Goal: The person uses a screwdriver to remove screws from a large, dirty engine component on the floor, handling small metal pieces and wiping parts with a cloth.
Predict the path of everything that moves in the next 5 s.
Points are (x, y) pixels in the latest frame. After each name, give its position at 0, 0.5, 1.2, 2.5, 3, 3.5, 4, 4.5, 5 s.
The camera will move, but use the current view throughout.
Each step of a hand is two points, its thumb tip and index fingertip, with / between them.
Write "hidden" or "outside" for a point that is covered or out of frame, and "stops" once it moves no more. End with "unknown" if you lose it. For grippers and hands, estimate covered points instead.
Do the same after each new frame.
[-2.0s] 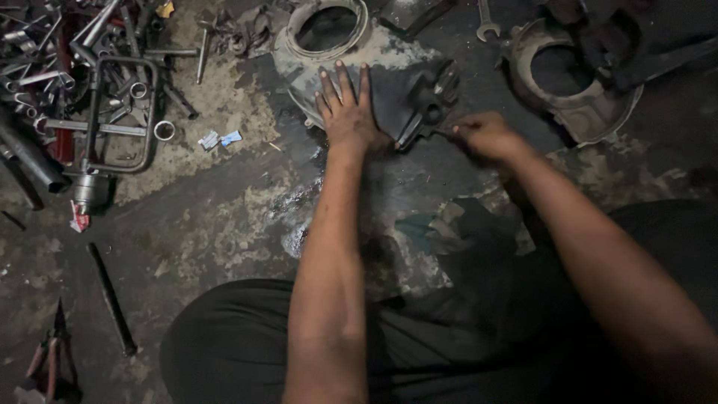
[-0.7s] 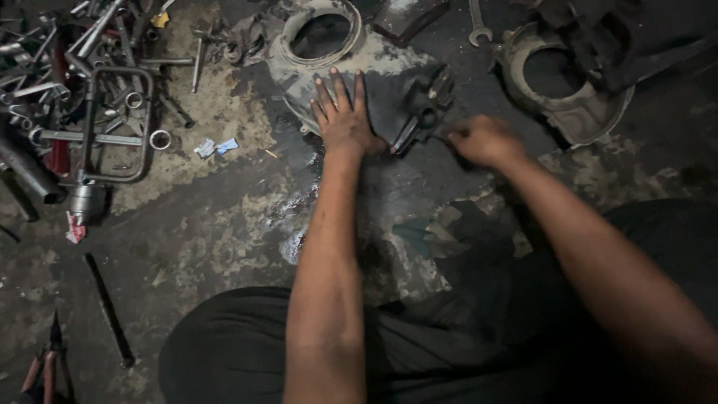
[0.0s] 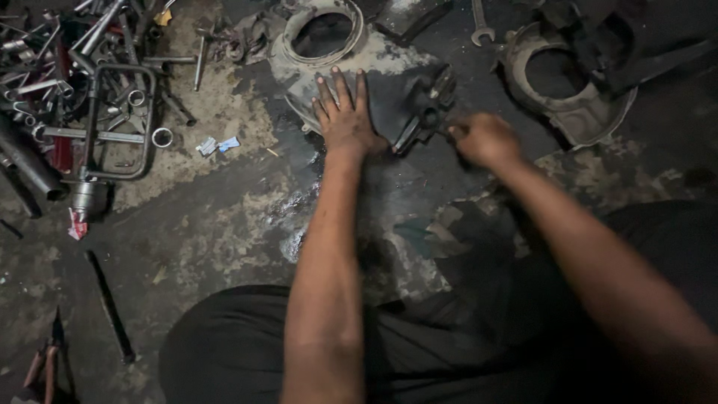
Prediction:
dark-handled screwdriver: (452, 132) (450, 128) (463, 121) (454, 118) (455, 124) (452, 128) (449, 119) (455, 118) (460, 110)
left hand: (388, 149)/(358, 67) (390, 148)/(356, 65) (389, 146)/(359, 65) (423, 139)/(408, 65) (418, 105)/(399, 72) (399, 79)/(340, 20) (389, 71)/(341, 28) (390, 76)/(343, 35) (391, 75)/(343, 34)
right hand: (454, 133)/(459, 129) (445, 127)/(444, 120) (464, 124)/(469, 117) (453, 120)/(471, 119) (451, 126)/(461, 122) (449, 131)/(459, 136) (449, 121)/(467, 134) (454, 118)/(470, 121) (464, 111)/(467, 125)

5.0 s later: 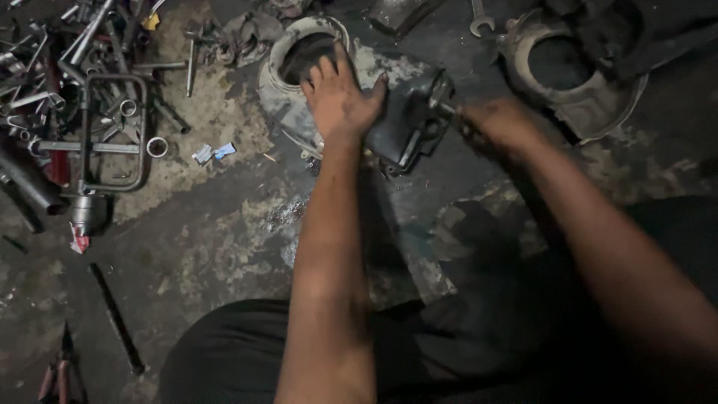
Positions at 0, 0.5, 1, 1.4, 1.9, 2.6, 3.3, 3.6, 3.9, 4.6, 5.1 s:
dark-handled screwdriver: (460, 112) (457, 127) (455, 131) (452, 132) (454, 129) (454, 127) (465, 140) (479, 127) (455, 129) (461, 133) (451, 135)
right hand: (464, 113)/(467, 128) (456, 125)/(467, 132) (452, 136)/(471, 137) (449, 136)/(477, 138) (450, 134)/(474, 139) (451, 130)/(467, 137) (478, 112)/(467, 125) (482, 113)/(482, 133) (451, 131)/(471, 133) (457, 134)/(471, 137) (448, 137)/(462, 131)

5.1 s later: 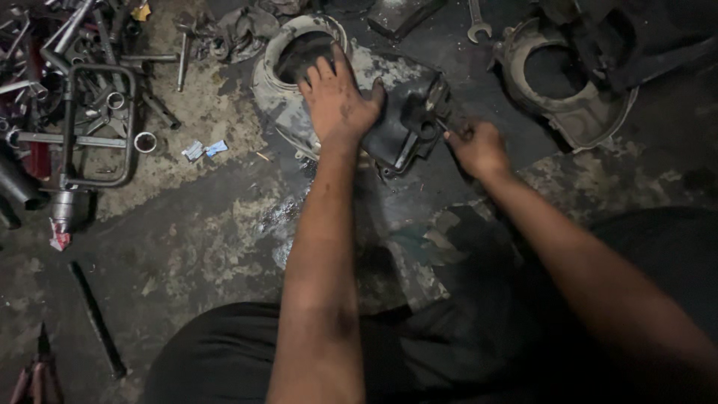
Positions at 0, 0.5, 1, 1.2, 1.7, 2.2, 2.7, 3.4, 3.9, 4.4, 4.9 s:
dark-handled screwdriver: (451, 134) (452, 138) (453, 131) (450, 142) (450, 148) (494, 72) (469, 89) (468, 103) (471, 105) (476, 145) (469, 150)
dark greasy cloth: (460, 244) (460, 244) (460, 244) (460, 244) (460, 244) (460, 244) (460, 244) (460, 244) (468, 262) (464, 209) (447, 193)
left hand: (382, 85)/(332, 42) (383, 85)/(332, 43) (383, 84)/(333, 43) (382, 83)/(331, 41) (383, 85)/(334, 42) (379, 82)/(333, 37) (383, 85)/(337, 34) (367, 105)/(352, 47) (457, 202)/(459, 178) (434, 179)/(419, 142) (424, 159)/(423, 136)
right hand: (447, 136)/(461, 130) (450, 141)/(467, 127) (451, 138)/(472, 132) (446, 148)/(466, 137) (443, 155)/(459, 139) (507, 64)/(497, 82) (474, 80)/(470, 92) (470, 98)/(464, 115) (467, 106)/(469, 119) (477, 144)/(481, 139) (465, 155)/(461, 146)

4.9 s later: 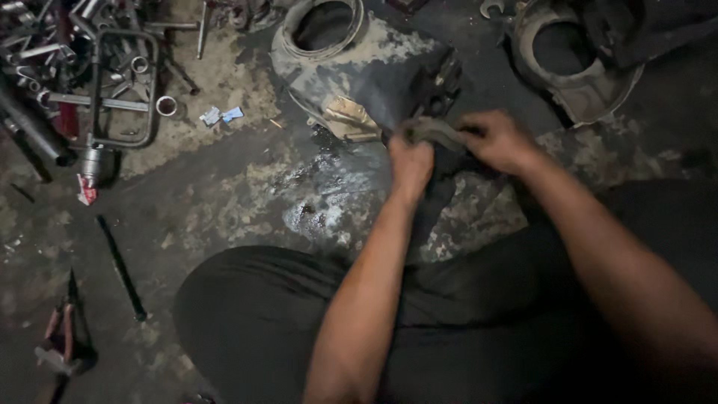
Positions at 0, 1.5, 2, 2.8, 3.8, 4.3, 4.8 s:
dark-handled screwdriver: (466, 131) (480, 109) (468, 118) (461, 126) (472, 111) (498, 92) (417, 145)
dark greasy cloth: (443, 168) (455, 201) (465, 187) (458, 188) (464, 208) (461, 205) (450, 212)
left hand: (423, 139)/(423, 118) (438, 124)/(420, 93) (422, 114)/(422, 111) (433, 118)/(428, 114) (457, 167)/(453, 174) (447, 155)/(444, 163) (447, 146)/(438, 141)
right hand: (462, 136)/(459, 128) (477, 103)/(477, 112) (468, 116)/(467, 128) (463, 122)/(463, 134) (475, 107)/(475, 123) (498, 89)/(499, 102) (419, 137)/(436, 119)

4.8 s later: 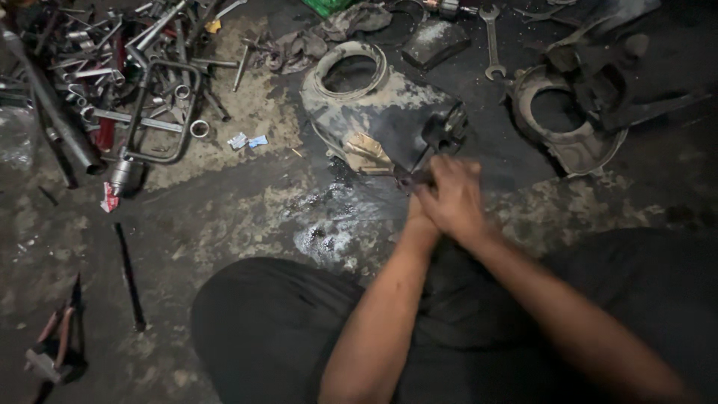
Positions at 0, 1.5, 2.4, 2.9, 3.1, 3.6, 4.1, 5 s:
dark-handled screwdriver: (424, 183) (469, 139) (472, 141) (461, 145) (460, 144) (469, 156) (485, 144) (466, 154)
dark greasy cloth: (451, 249) (478, 247) (463, 247) stops
left hand: (450, 188)/(442, 184) (470, 206)/(466, 200) (366, 173)/(357, 156) (399, 154)/(404, 129) (400, 134)/(404, 119) (390, 143)/(399, 124) (385, 156)/(395, 126) (393, 146)/(398, 125)
right hand: (427, 175)/(442, 162) (466, 144)/(476, 130) (469, 145)/(483, 143) (459, 152)/(471, 147) (460, 151)/(469, 148) (467, 159)/(479, 151) (483, 151)/(498, 147) (466, 158)/(480, 156)

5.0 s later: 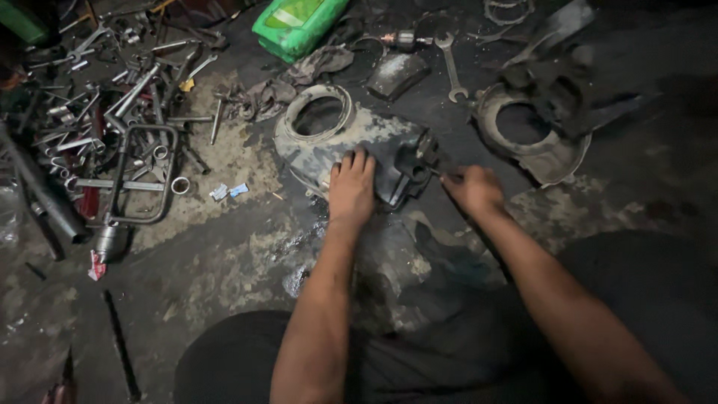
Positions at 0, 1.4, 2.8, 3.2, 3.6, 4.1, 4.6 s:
large dirty engine cover with round opening: (355, 148) (355, 148) (361, 163) stops
dark-handled screwdriver: (442, 175) (446, 177) (454, 159) hidden hidden hidden hidden
dark greasy cloth: (447, 269) (447, 269) (448, 246) (443, 228) (457, 217) (421, 185) (425, 184)
left hand: (368, 177)/(370, 156) (360, 173)/(347, 130) (376, 170)/(336, 155) stops
right hand: (442, 180)/(456, 176) (445, 183)/(456, 175) (444, 170)/(454, 175) (433, 164)/(443, 160) (494, 134)/(493, 149) (405, 138)/(419, 138) (409, 191)/(411, 184)

